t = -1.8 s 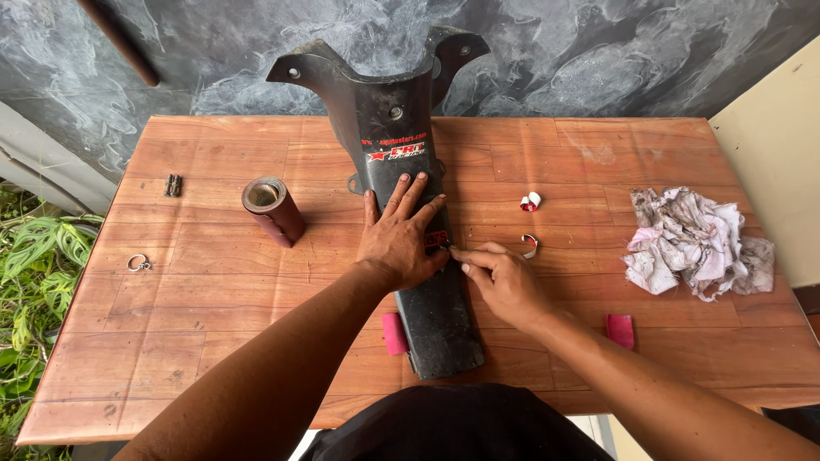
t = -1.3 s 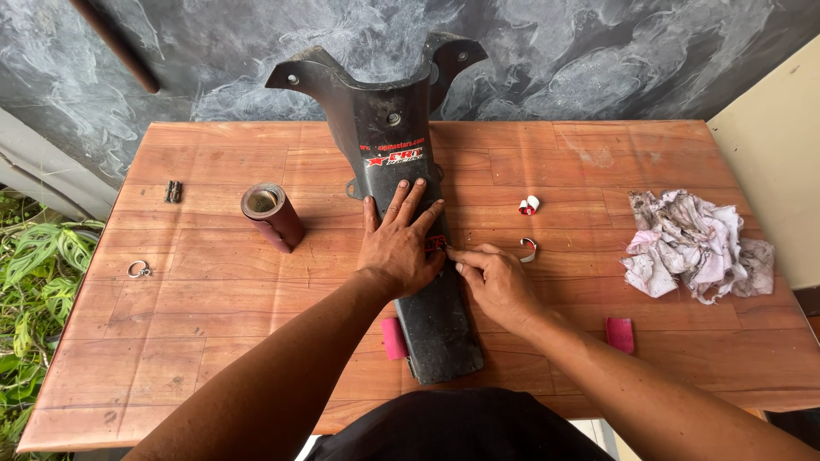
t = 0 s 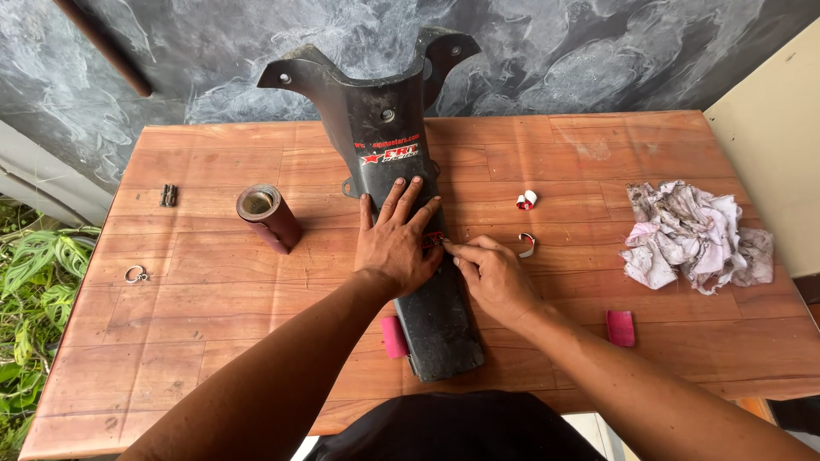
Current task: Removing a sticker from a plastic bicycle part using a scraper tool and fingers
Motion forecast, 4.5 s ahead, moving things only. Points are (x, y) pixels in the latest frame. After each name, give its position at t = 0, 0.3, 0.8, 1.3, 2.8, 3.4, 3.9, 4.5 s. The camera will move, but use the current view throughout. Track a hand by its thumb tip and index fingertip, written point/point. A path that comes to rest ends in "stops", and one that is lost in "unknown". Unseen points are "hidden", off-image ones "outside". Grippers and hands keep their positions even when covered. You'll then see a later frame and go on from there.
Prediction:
left hand: (441, 249)/(439, 201) (439, 245)/(437, 201) (441, 241)/(438, 203) (442, 241)/(438, 202) (447, 252)/(438, 203) (446, 242)/(439, 204) (446, 248)/(439, 202) (446, 245)/(441, 234)

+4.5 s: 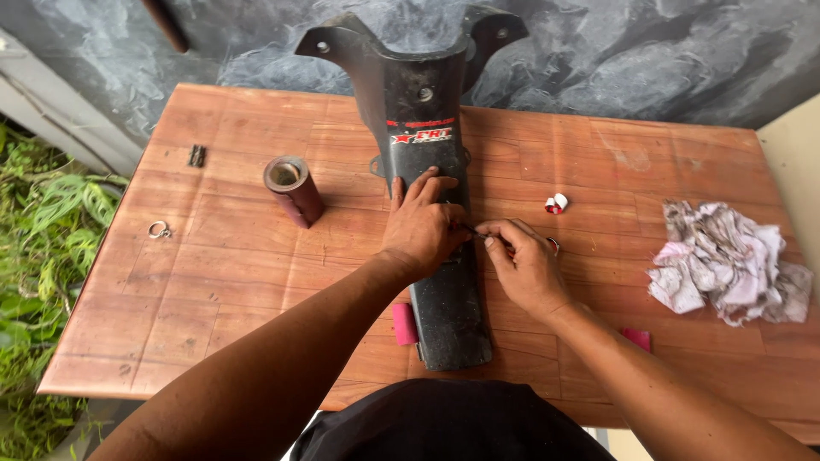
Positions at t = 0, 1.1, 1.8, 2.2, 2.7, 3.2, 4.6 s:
orange-handled scraper knife: (479, 234) (484, 245) (524, 221) (512, 228) (485, 223) (475, 244) (474, 244)
left hand: (469, 236)/(466, 224) (466, 242)/(462, 235) (486, 236)/(479, 225) (453, 212)/(452, 184) (452, 210)/(453, 184) (441, 214)/(449, 181) (464, 249)/(451, 182)
right hand: (487, 238)/(478, 228) (494, 245)/(483, 245) (506, 200)/(499, 207) (506, 217)/(498, 200) (496, 238)/(487, 217) (482, 250)/(470, 237) (482, 249)/(473, 242)

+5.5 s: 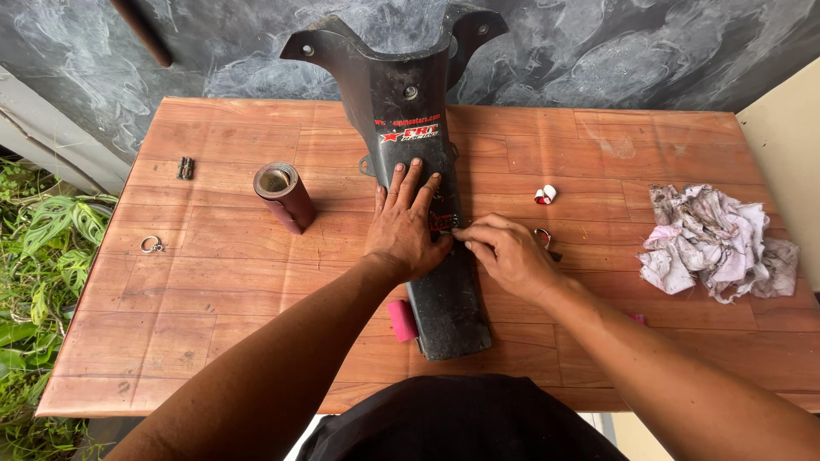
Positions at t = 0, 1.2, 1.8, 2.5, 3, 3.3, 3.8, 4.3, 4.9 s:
orange-handled scraper knife: (461, 237) (458, 236) (454, 238) (453, 230) (451, 230) (455, 229) (448, 226) (452, 226) (451, 209)
left hand: (449, 240)/(437, 176) (447, 239)/(435, 179) (443, 232)/(434, 180) (442, 231)/(436, 181) (438, 224)/(435, 182) (445, 224)/(434, 181) (437, 224)/(426, 179) (439, 223)/(429, 179) (441, 215)/(428, 176)
right hand: (467, 240)/(457, 235) (464, 238)/(455, 234) (456, 241)/(449, 237) (457, 232)/(449, 229) (453, 232)/(446, 225) (456, 232)/(450, 227) (450, 227)/(444, 223) (453, 230)/(446, 221) (456, 217)/(449, 202)

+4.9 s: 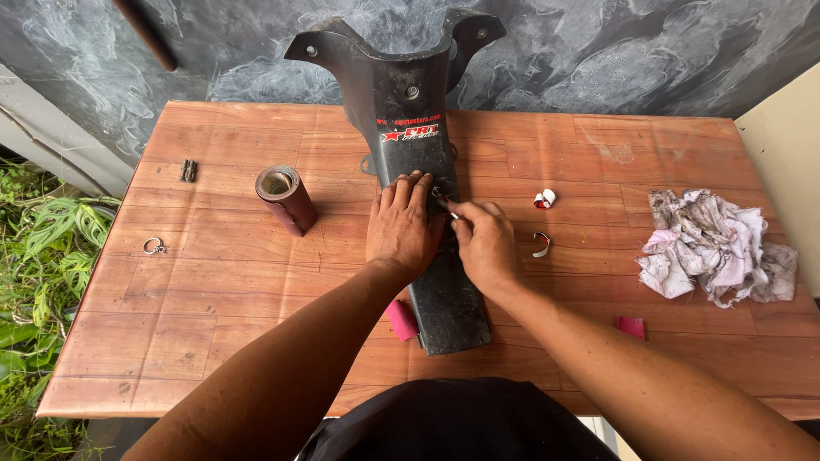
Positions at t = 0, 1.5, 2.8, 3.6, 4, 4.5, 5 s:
orange-handled scraper knife: (451, 211) (482, 215) (456, 232) (460, 233) (451, 230) stops
left hand: (441, 218)/(429, 179) (426, 193)/(423, 160) (447, 221)/(439, 179) (446, 223)/(439, 177) (441, 220)/(431, 173) stops
right hand: (456, 219)/(449, 204) (486, 217)/(484, 209) (460, 235)/(459, 231) (460, 236)/(457, 230) (451, 233)/(448, 228) stops

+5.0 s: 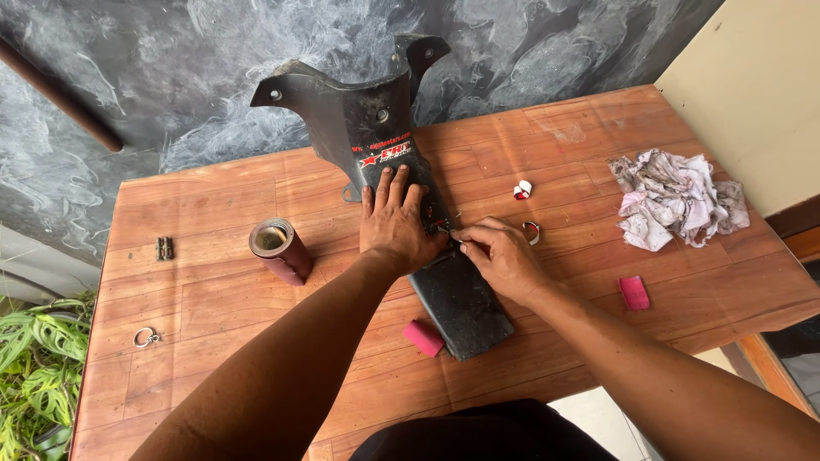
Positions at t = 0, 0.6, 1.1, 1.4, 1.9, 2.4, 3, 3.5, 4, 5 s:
orange-handled scraper knife: (459, 239) (451, 242) (460, 239) (473, 220) (454, 221) (449, 221) (463, 212) (449, 246) (461, 246) (448, 243)
left hand: (449, 239)/(424, 196) (442, 232)/(424, 196) (446, 233)/(426, 195) (454, 255)/(452, 214) (450, 209)/(454, 203) (410, 210)/(414, 182) (427, 234)/(416, 193) (434, 251)/(420, 202) stops
right hand: (459, 243)/(455, 236) (453, 243)/(448, 239) (461, 240)/(457, 231) (478, 225)/(472, 215) (464, 220)/(456, 215) (455, 229)/(447, 213) (463, 217)/(459, 205) (458, 250)/(446, 241) (451, 245)/(444, 241) (447, 243)/(442, 238)

